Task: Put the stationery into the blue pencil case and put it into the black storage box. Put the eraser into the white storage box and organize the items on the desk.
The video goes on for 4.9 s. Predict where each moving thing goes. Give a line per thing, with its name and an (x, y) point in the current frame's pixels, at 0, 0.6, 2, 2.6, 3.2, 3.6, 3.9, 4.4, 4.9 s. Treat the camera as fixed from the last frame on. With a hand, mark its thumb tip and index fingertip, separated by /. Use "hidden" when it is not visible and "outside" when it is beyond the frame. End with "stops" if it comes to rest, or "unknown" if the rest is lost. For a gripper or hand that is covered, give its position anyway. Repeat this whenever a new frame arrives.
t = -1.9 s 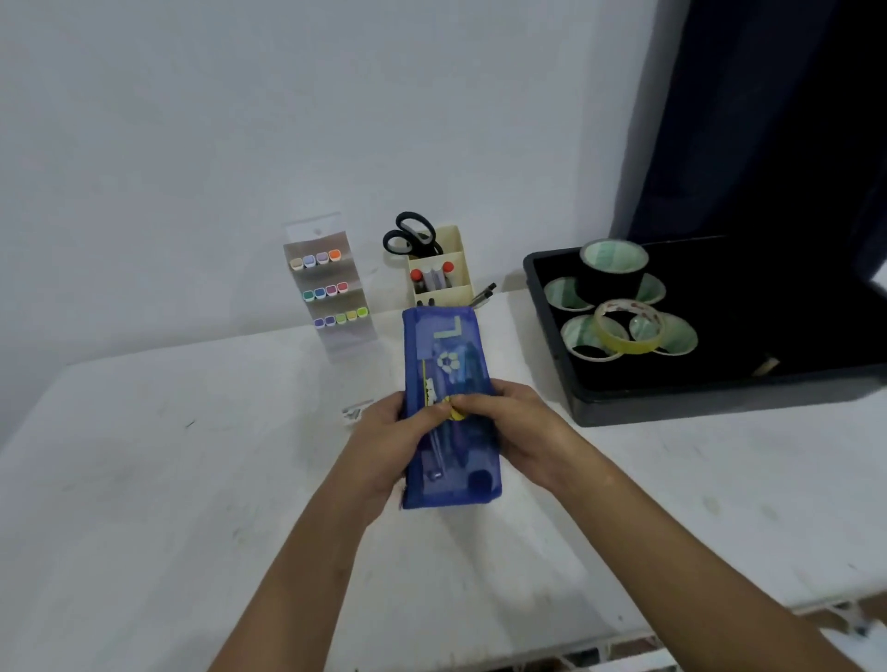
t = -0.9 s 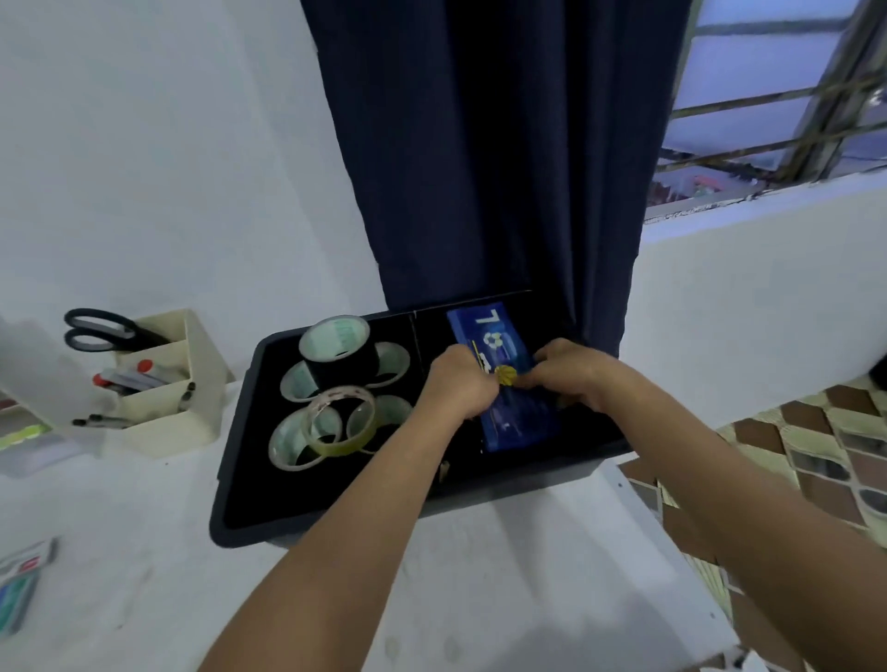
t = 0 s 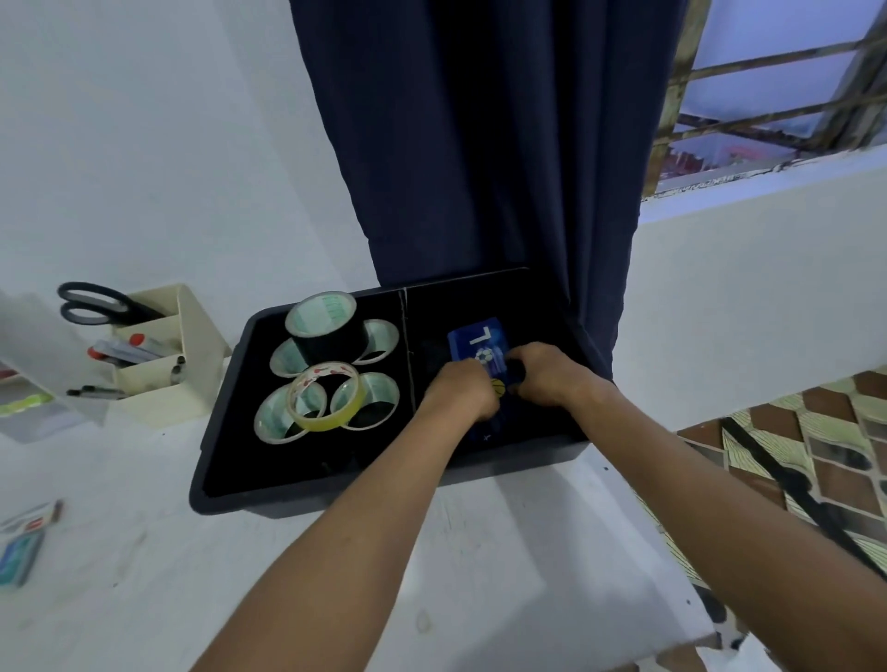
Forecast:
blue pencil case: (485, 371) (468, 362) stops
white eraser with red label: (31, 518) hidden outside outside outside outside outside outside outside
blue-green eraser: (18, 557) hidden (9, 537) outside outside outside outside outside outside
left hand: (485, 399)/(475, 389) (71, 401)/(88, 367) (11, 565)/(29, 514) (9, 546)/outside (2, 438)/outside (12, 441)/(15, 433) (19, 437)/(24, 434) (26, 425)/(46, 421) (27, 431)/(56, 419)
right hand: (505, 388)/(500, 366) (130, 396)/(117, 380) (19, 566)/(48, 516) (15, 542)/(45, 508) (17, 437)/(47, 417) (39, 435)/(59, 417) (43, 431)/(59, 415) (61, 422)/(70, 420) (68, 420)/(82, 419)

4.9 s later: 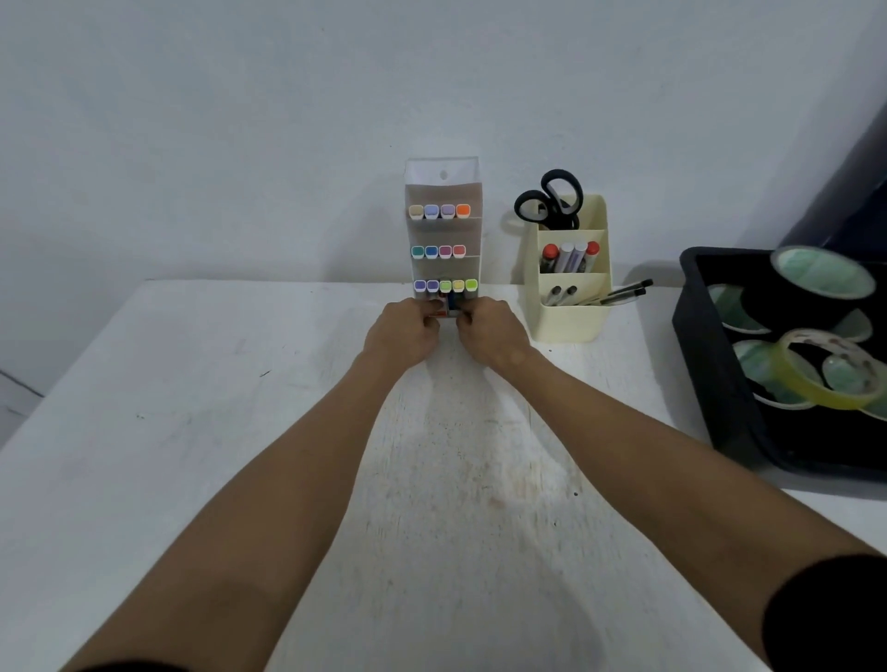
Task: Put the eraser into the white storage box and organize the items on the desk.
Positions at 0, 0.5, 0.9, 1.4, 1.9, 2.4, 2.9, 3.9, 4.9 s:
white eraser with red label: (439, 305) (438, 305) (438, 305) (461, 298) stops
blue-green eraser: (455, 302) (457, 302) (455, 301) (477, 293) stops
white translucent marker organizer: (443, 242) (443, 242) (443, 242) (443, 242) (443, 242) (440, 244) (458, 238) (483, 235) (478, 233)
left hand: (427, 311)/(436, 306) (430, 325)/(430, 298) (439, 335)/(436, 308) (445, 335)/(438, 303) (429, 247)/(431, 257) (421, 254)/(422, 250) (452, 272)/(454, 255) (476, 269)/(467, 257) (490, 304)/(460, 282)
right hand: (464, 311)/(460, 312) (463, 335)/(458, 302) (453, 338)/(455, 313) (460, 344)/(458, 305) (530, 237)/(516, 214) (643, 255)/(638, 267) (614, 255)/(596, 256) (582, 251)/(554, 265) (587, 282)/(564, 265)

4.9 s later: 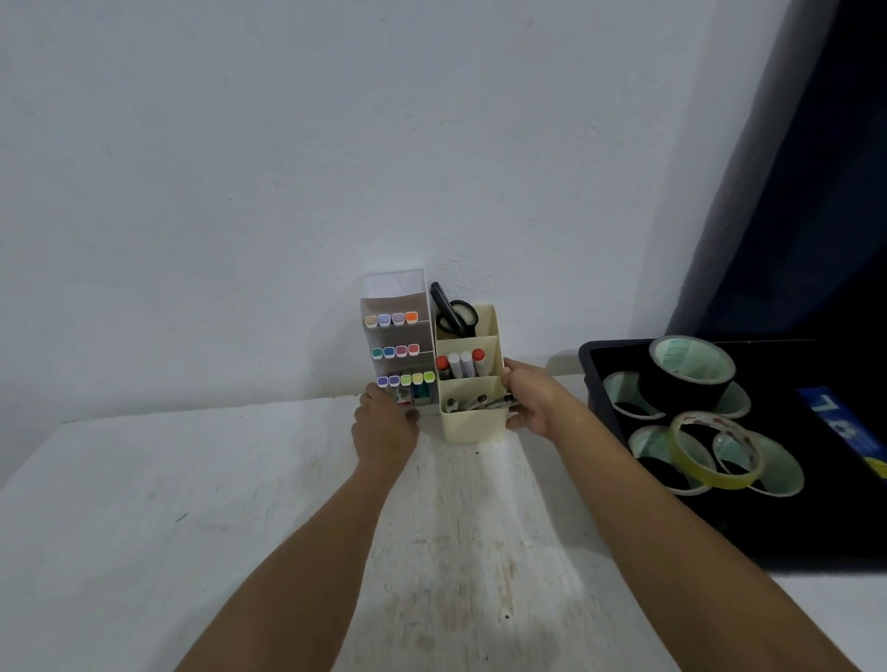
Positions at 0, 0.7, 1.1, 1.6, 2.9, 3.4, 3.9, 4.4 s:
black storage box: (765, 450) (765, 450) (765, 450) (765, 450) (649, 413) (629, 404) (623, 400) (627, 395)
left hand: (416, 411)/(385, 392) (396, 419)/(385, 405) (463, 413)/(449, 405) (715, 449)/(672, 445) (596, 481)/(577, 485) (573, 463)/(552, 458) (566, 453)/(548, 451) (578, 454)/(554, 457)
right hand: (499, 384)/(476, 370) (499, 373)/(484, 375) (530, 356)/(522, 334) (859, 413)/(831, 383) outside/(871, 465) (854, 428)/(837, 440) (847, 421)/(831, 437) (847, 413)/(829, 425)

